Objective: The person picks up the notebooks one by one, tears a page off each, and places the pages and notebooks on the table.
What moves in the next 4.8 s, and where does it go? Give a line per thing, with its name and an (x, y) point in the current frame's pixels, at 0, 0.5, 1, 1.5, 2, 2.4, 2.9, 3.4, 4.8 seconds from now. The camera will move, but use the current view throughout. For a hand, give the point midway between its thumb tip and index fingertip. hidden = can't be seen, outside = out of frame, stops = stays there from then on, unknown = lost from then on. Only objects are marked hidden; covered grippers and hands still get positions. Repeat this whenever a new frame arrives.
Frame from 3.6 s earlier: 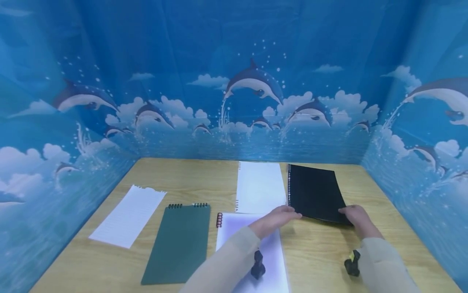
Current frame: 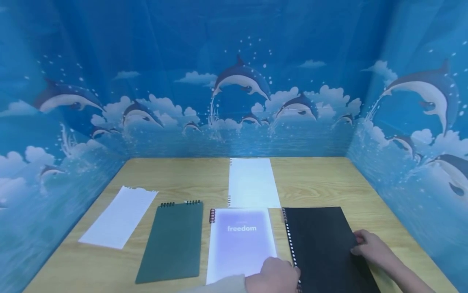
black spiral notebook: (324, 247) (323, 248) (324, 246) (331, 246) (319, 251) (315, 258) (301, 256) (292, 251) (292, 252)
white notebook page: hidden hidden hidden hidden (334, 271) (334, 271) (334, 271) (334, 271) (329, 254)
right hand: (353, 243) (349, 240) (353, 234) (357, 210) (324, 217) (300, 228) (289, 232) (327, 223) (332, 220)

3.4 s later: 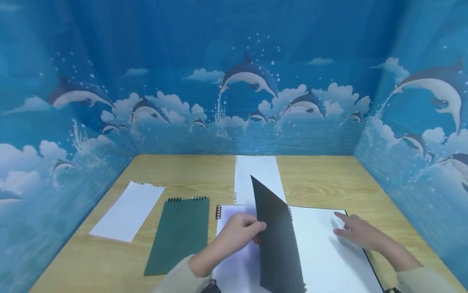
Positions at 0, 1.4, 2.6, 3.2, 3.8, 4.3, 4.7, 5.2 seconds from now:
white notebook page: (331, 251) (331, 251) (334, 249) (332, 252) (334, 254) (335, 256) (336, 257) (343, 258)
left hand: (261, 233) (230, 262) (286, 231) unknown
right hand: (333, 221) (338, 219) (347, 208) (351, 220) (348, 227) (350, 230) (352, 230) (366, 229)

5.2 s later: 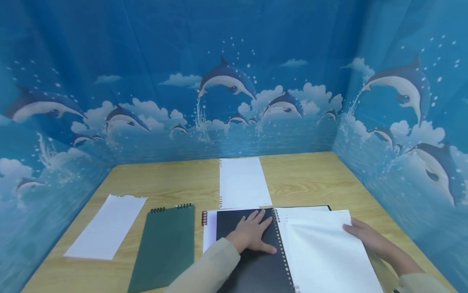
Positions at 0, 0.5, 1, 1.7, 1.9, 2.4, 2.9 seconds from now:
white notebook page: (327, 251) (330, 251) (334, 251) (339, 249) (342, 247) (347, 246) (347, 244)

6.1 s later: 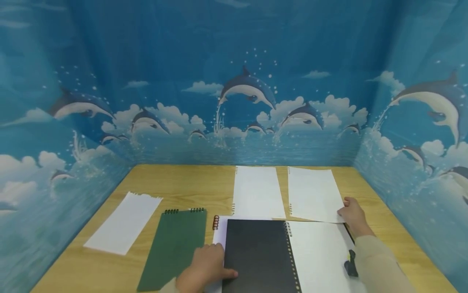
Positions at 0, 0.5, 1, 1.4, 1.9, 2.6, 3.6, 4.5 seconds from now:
black spiral notebook: (291, 256) (291, 257) (290, 259) (291, 259) (294, 263) (318, 271) (336, 261) hidden
left hand: (227, 268) (230, 258) (228, 254) (227, 246) (248, 228) (276, 221) (237, 226) unknown
right hand: (346, 206) (319, 215) (294, 258) (294, 259) (290, 249) (283, 227) (370, 264) unknown

